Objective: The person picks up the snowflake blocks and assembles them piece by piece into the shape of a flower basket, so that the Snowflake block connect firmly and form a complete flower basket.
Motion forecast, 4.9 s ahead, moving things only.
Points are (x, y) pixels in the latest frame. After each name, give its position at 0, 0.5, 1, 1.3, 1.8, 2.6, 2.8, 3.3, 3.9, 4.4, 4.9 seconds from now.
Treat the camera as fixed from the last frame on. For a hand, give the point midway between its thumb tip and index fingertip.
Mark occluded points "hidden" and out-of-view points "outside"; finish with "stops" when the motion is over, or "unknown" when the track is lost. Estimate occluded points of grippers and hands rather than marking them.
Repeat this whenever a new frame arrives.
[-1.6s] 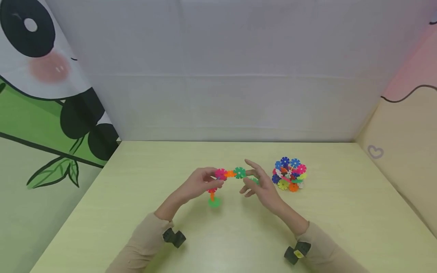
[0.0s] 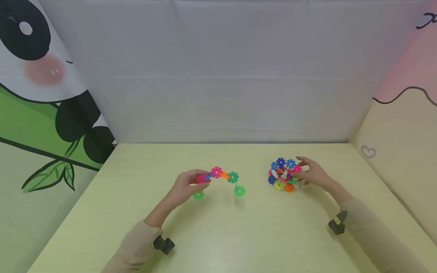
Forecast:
arched snowflake-block handle: (217, 174) (213, 174) (210, 157) (212, 153) (224, 154) (246, 155) (245, 159) (247, 162) (248, 166) (248, 170) (247, 173)
multicolored snowflake-block basket body: (285, 175) (283, 175) (266, 181) (250, 190) (243, 192) stops
left hand: (204, 179) (201, 178) (198, 162) (199, 158) (211, 159) (219, 172) (217, 177) (219, 177) (221, 177) (220, 179) (219, 180)
right hand: (287, 166) (284, 167) (267, 172) (252, 179) (249, 180) (260, 171) (258, 174) (260, 178) (262, 182) (263, 186) (261, 191)

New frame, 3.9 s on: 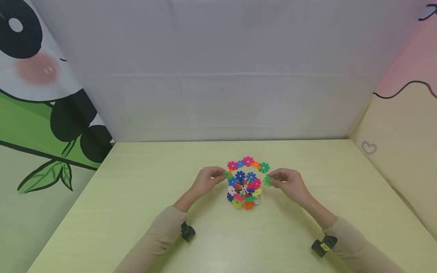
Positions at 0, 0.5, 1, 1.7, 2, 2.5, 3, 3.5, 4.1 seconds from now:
arched snowflake-block handle: (248, 163) (248, 167) (247, 171) (246, 169) (249, 168) (251, 158) (253, 159) (252, 159) (253, 155)
multicolored snowflake-block basket body: (244, 190) (244, 190) (244, 190) (244, 190) (246, 191) (249, 182) (250, 182) (248, 180) (251, 177)
left hand: (220, 175) (219, 177) (219, 178) (219, 180) (220, 179) (225, 177) (227, 179) (227, 181) (232, 181)
right hand: (262, 179) (263, 184) (261, 189) (258, 187) (260, 185) (261, 169) (249, 185) (240, 189) (239, 184)

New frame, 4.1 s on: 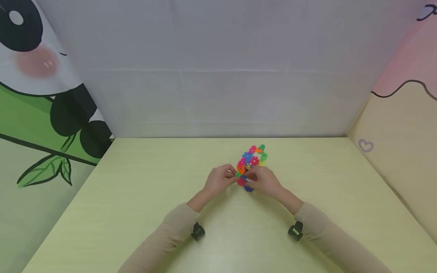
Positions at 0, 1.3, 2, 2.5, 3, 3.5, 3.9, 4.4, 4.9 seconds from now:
arched snowflake-block handle: (253, 152) (246, 142) (243, 143) (242, 143) (242, 144) (245, 150) (244, 151) stops
multicolored snowflake-block basket body: (250, 173) (248, 171) (246, 172) (245, 173) (246, 173) (246, 172) (244, 175) (245, 175) (242, 177)
left hand: (231, 177) (233, 165) (232, 169) (230, 168) (232, 169) (228, 177) (224, 177) (222, 173) (215, 167)
right hand: (238, 180) (239, 169) (236, 170) (236, 172) (237, 172) (233, 179) (251, 166) (257, 160) (256, 167)

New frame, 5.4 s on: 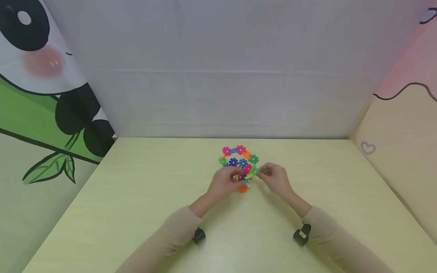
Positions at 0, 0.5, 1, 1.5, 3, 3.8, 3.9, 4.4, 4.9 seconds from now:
arched snowflake-block handle: (240, 152) (236, 150) (234, 147) (231, 139) (229, 142) (240, 151) stops
multicolored snowflake-block basket body: (240, 175) (234, 173) (233, 171) (233, 168) (231, 171) (238, 174) stops
left hand: (238, 178) (237, 177) (233, 176) (231, 166) (233, 170) (221, 171) (218, 170) (215, 167) (215, 162)
right hand: (252, 173) (245, 172) (242, 171) (238, 159) (238, 164) (252, 167) (253, 167) stops

